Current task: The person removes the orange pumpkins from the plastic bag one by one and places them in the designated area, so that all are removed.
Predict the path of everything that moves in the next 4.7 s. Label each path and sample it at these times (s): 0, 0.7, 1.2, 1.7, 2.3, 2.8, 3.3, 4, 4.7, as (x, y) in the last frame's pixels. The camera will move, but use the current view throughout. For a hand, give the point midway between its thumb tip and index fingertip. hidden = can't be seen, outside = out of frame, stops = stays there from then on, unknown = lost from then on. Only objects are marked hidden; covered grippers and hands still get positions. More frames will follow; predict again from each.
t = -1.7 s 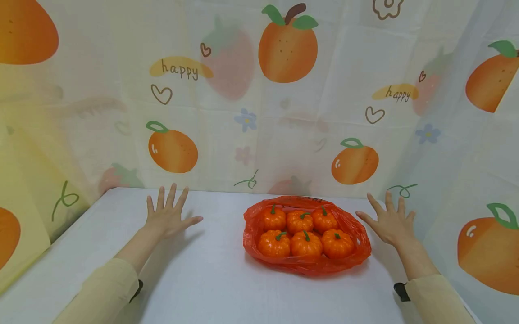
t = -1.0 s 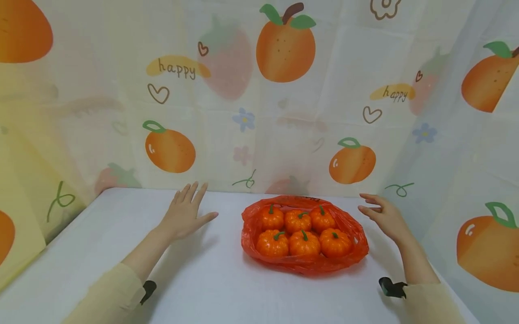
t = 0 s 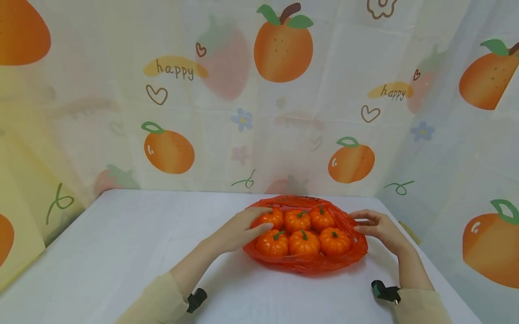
small orange pumpkin: (272, 244) (272, 244) (272, 244) (272, 244) (273, 243) (273, 243) (274, 242) (275, 239) (269, 223)
left hand: (267, 218) (268, 229) (270, 236) (269, 239) (268, 240) (269, 240) (269, 238) (270, 234) (262, 219)

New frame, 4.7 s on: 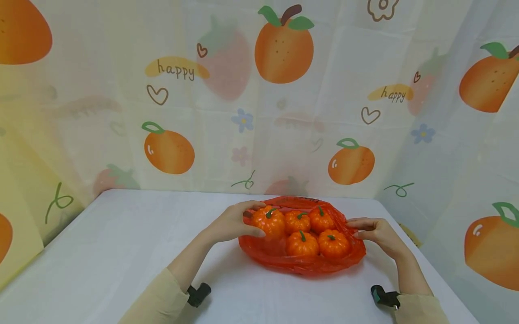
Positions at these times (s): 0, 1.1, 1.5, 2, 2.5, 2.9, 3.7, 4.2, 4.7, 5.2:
small orange pumpkin: (268, 223) (233, 198) (221, 198) (215, 197) (210, 202) (208, 205) (206, 208) stops
left hand: (262, 219) (226, 195) (215, 195) (208, 194) (203, 199) (201, 203) (199, 205) stops

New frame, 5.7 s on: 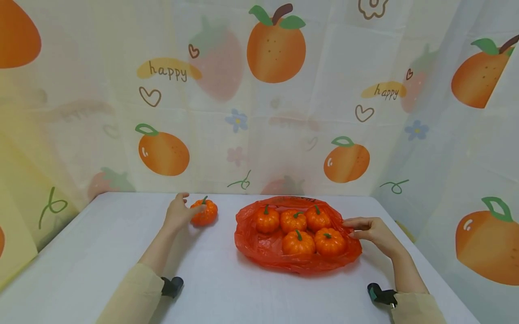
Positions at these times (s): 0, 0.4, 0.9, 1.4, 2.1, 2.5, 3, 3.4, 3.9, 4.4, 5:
left hand: (192, 200) (196, 195) (220, 188) (253, 194) (285, 214) (293, 224) (296, 232) (295, 237) stops

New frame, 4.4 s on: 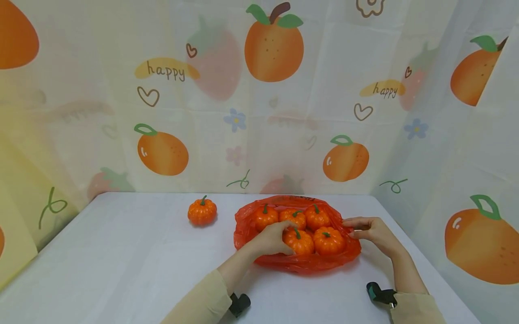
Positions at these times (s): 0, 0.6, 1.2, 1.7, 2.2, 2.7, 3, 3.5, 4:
small orange pumpkin: (298, 243) (299, 241) (297, 238) (292, 231) (288, 224) (273, 212) (259, 203) (232, 194) (212, 189)
left hand: (292, 240) (292, 237) (291, 234) (286, 227) (281, 220) (268, 209) (254, 200) (224, 191) (205, 186)

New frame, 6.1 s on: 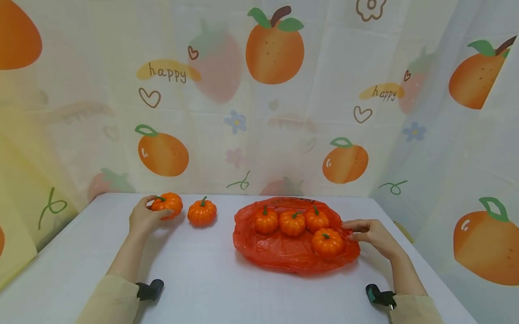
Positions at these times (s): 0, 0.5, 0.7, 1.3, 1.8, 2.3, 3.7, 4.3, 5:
left hand: (159, 203) (158, 207) (158, 208) (159, 209) (159, 209) (154, 204) (199, 187) (279, 215) (310, 232)

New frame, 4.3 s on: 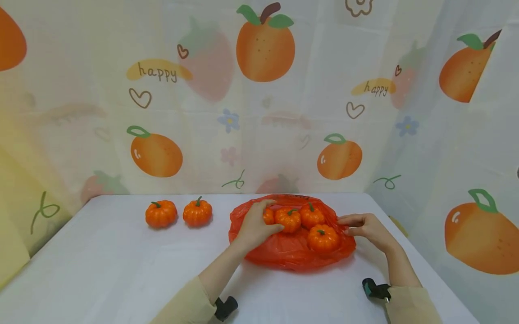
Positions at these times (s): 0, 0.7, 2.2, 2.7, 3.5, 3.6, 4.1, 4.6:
small orange pumpkin: (323, 238) (323, 238) (323, 238) (323, 238) (322, 238) (321, 238) (316, 234) (312, 230)
left hand: (274, 212) (305, 229) (314, 233) (314, 234) (313, 232) (312, 232) (307, 228) (304, 224)

